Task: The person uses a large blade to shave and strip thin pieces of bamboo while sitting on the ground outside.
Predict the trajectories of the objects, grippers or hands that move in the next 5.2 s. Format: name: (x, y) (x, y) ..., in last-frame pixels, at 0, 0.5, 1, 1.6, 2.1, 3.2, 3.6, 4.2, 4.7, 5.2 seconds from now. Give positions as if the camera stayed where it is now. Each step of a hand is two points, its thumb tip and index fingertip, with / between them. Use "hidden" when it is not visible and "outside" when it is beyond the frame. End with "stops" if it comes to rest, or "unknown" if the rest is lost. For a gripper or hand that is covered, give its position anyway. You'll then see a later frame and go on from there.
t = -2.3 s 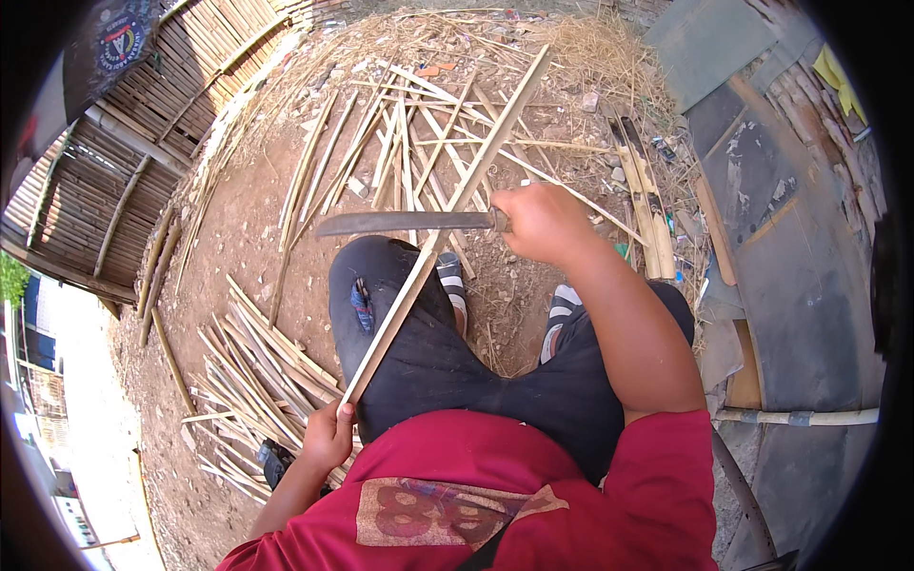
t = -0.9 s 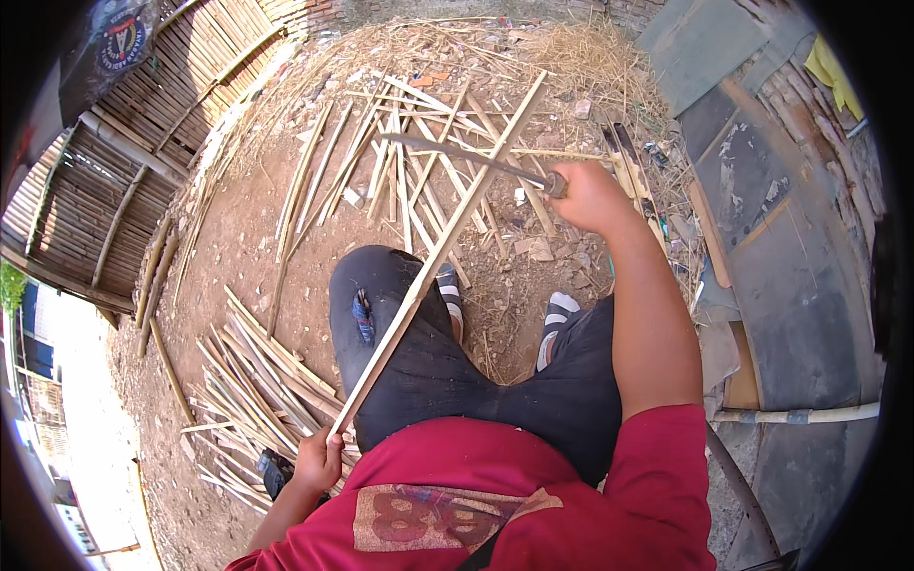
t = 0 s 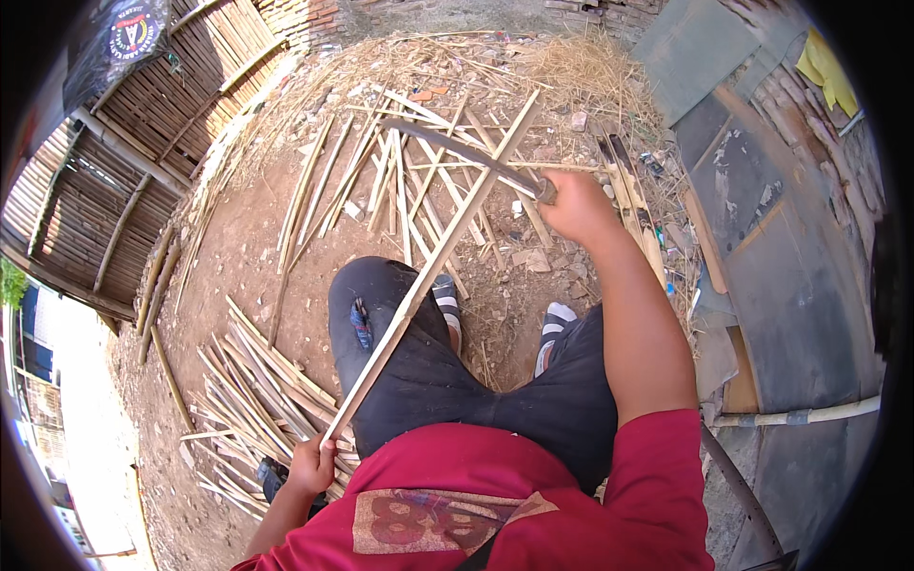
machete with wooden handle: (478, 157) (444, 205) (504, 151) (612, 115) (639, 179) (606, 120) (571, 199) (593, 214) (580, 251) (574, 232)
narrow pale bamboo strip: (441, 254) (445, 253) (453, 259) (469, 276) (257, 318) (283, 390) hidden hidden hidden hidden
long thin bamboo stick: (543, 198) (543, 198) (543, 198) (543, 198) (543, 198) (543, 198) (543, 198) (535, 194) (504, 208) (504, 208)
left hand: (333, 441)/(335, 447) (333, 441)/(334, 451) (331, 435)/(334, 450) (328, 442)/(326, 451) (280, 421)/(300, 436) (334, 423)/(327, 426) (329, 407)/(332, 413) (380, 291)/(375, 295) (362, 300)/(366, 306) (301, 329)/(306, 331)
right hand: (545, 205)/(543, 185) (533, 216)/(527, 186) (561, 195)/(561, 172) (605, 170)/(614, 172) (637, 165)/(645, 174) (605, 148)/(607, 152) (578, 218)/(590, 225) (610, 235)/(615, 240) (600, 258)/(605, 262) (582, 249)/(590, 255)

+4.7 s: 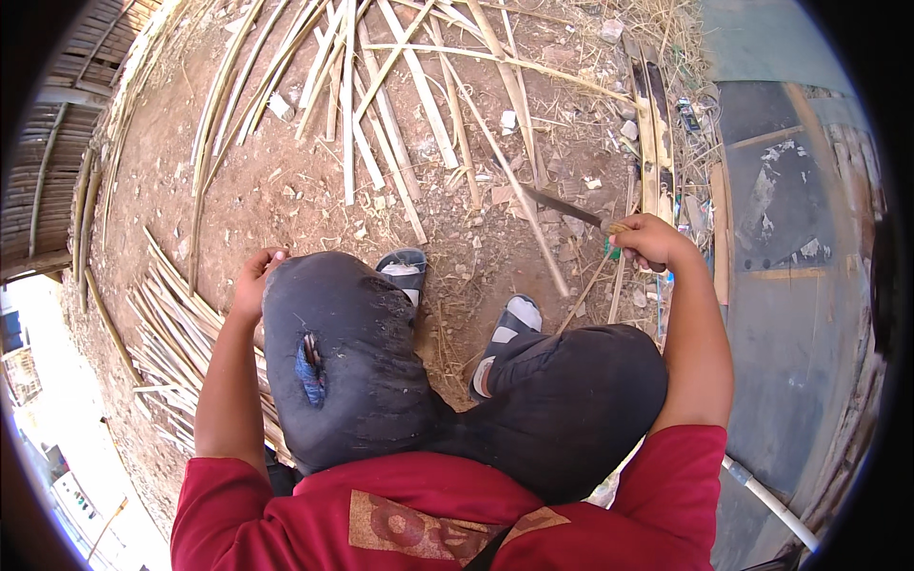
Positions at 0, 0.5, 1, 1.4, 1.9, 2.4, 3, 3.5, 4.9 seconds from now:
machete with wooden handle: (588, 217) (582, 180) (571, 197) (517, 157) (485, 145) (485, 145) (476, 134) (473, 136) (488, 111)
left hand: (282, 253)/(289, 256) (210, 309)/(218, 305) (222, 380)/(228, 382) (247, 421)/(242, 410) (234, 447)/(237, 450) (230, 440)/(232, 443) (230, 454)/(232, 455) (226, 453)/(228, 454) (486, 132)/(519, 159)
right hand: (614, 239)/(616, 241) (589, 207)/(594, 214) (581, 231)/(587, 236) (532, 203)/(537, 185) (505, 183)/(513, 166) (501, 182)/(511, 163) (496, 179)/(505, 160) (491, 180)/(495, 171) (510, 350)/(507, 287)

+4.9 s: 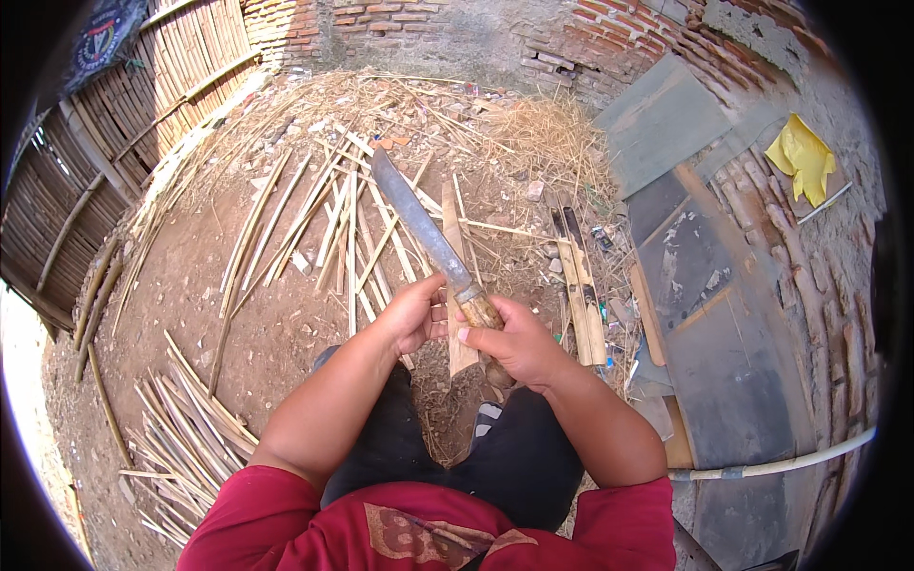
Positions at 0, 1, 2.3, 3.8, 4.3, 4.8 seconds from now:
machete with wooden handle: (441, 253) (390, 308) (541, 240) (439, 231) (404, 216) (405, 223)
wide weathered bamboo slat: (454, 246) (328, 252) (423, 292) (331, 226) (321, 218) (332, 217)
left hand: (443, 267)/(461, 282) (310, 438)/(272, 397) (173, 541)/(74, 426) (248, 143)/(286, 146) (231, 126)/(260, 140) (241, 124)/(280, 116)
right hand: (459, 333)/(456, 319) (458, 346)/(458, 318) (500, 266)/(508, 260) (437, 274)/(439, 278) (397, 281)/(403, 271) (398, 293)/(406, 280)

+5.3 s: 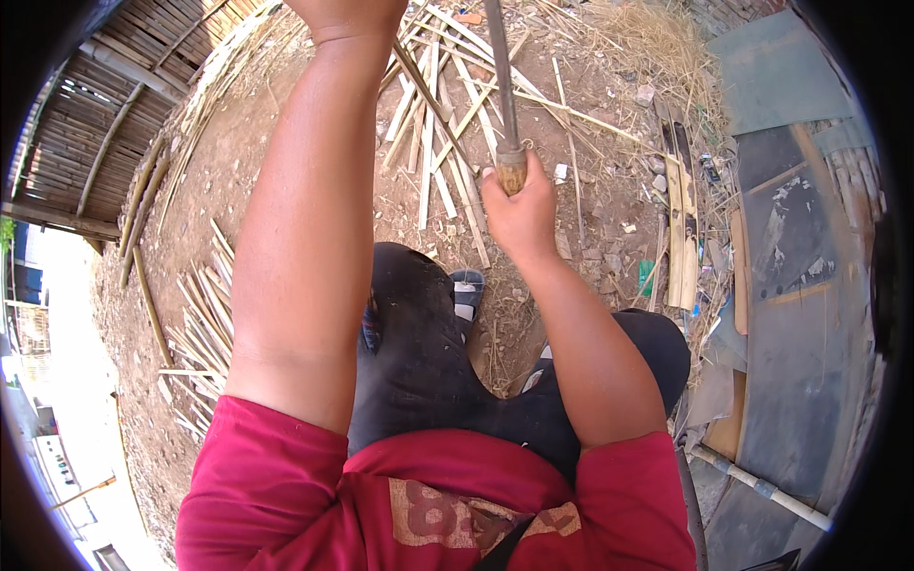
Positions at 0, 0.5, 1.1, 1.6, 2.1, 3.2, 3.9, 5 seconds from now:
machete with wooden handle: (507, 103) (500, 106) (494, 185) (475, 136) (468, 171) (500, 111) (518, 110) (478, 141)
wide weathered bamboo slat: (414, 77) (425, 76) (433, 75) (429, 78) (428, 78) (418, 73) stops
right hand: (487, 188)/(498, 167) (495, 192)/(503, 182) (498, 222)/(510, 215) (476, 206)/(486, 196) (480, 217)/(494, 209) (491, 185)/(499, 177) (483, 192)/(496, 184) (479, 208)/(486, 198)

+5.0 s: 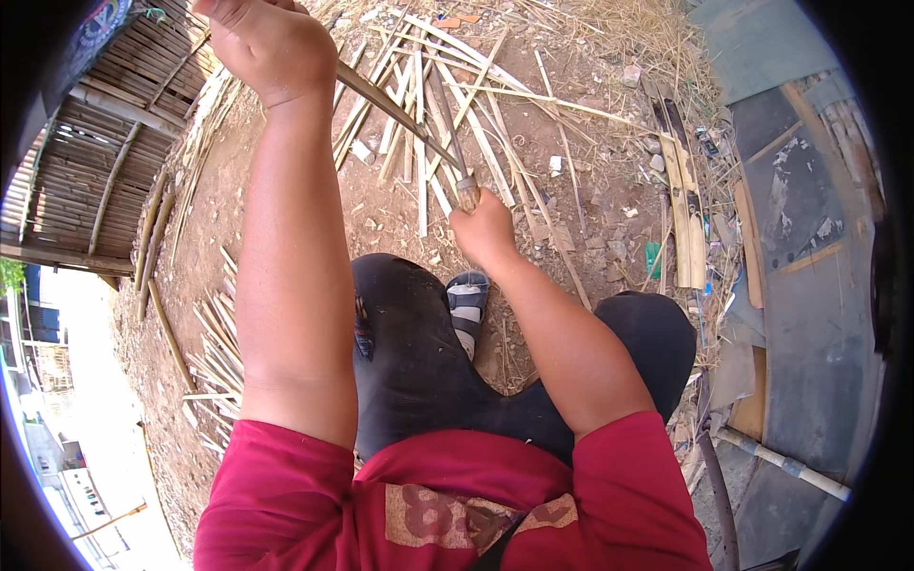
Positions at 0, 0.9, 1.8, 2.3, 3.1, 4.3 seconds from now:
machete with wooden handle: (456, 143) (437, 149) (436, 153) (439, 159) (486, 81) (440, 155)
wide weathered bamboo slat: (368, 91) (375, 94) (389, 105) (389, 103) (375, 101) (384, 101)
left hand: (173, 26)/(265, 5) (183, 5)/outside (186, 9)/outside (196, 4)/(275, 5) (188, 8)/(269, 1) (181, 29)/outside
right hand: (465, 208)/(472, 198) (454, 221)/(466, 208) (454, 211)/(466, 200) (459, 214)/(470, 198) (470, 164)/(477, 151) (461, 225)/(471, 205)

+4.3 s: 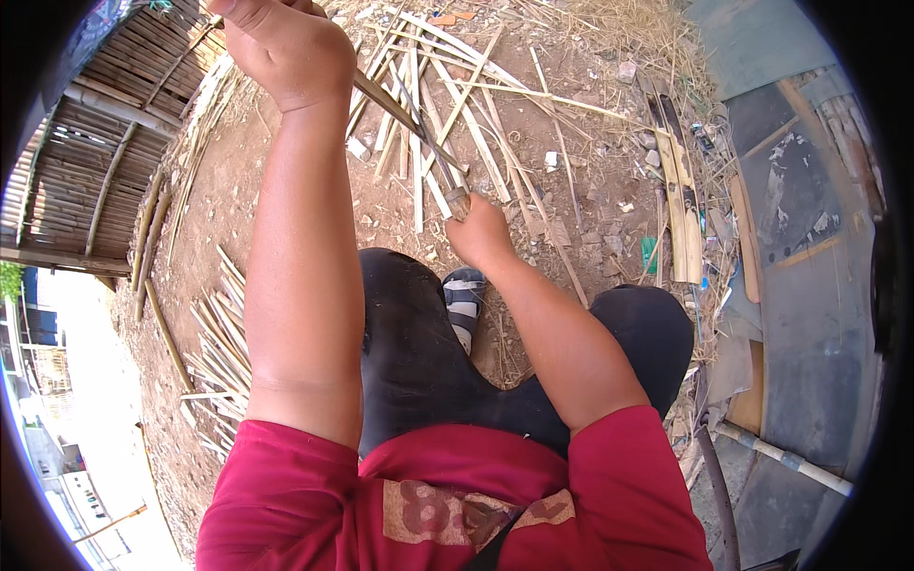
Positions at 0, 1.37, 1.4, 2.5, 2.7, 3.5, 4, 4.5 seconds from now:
machete with wooden handle: (434, 150) (459, 100) (441, 114) (462, 98) (449, 158) (635, 110) (714, 133) (756, 118)
wide weathered bamboo slat: (378, 96) (382, 100) (386, 100) (352, 104) (336, 111) (408, 183) (512, 170) (541, 174)
left hand: (180, 25)/outside (203, 12)/(277, 6) (206, 4)/outside (169, 34)/(246, 25) (149, 85)/(238, 48) (78, 431)/(78, 381) (150, 340)/(230, 280) (257, 357)/(324, 336)
right hand: (455, 220)/(465, 200) (453, 191)/(468, 170) (458, 208)/(471, 188) (460, 184)/(471, 167) (457, 215)/(466, 201) (565, 122)/(572, 132) (644, 122)/(653, 128) (681, 110)/(700, 125)

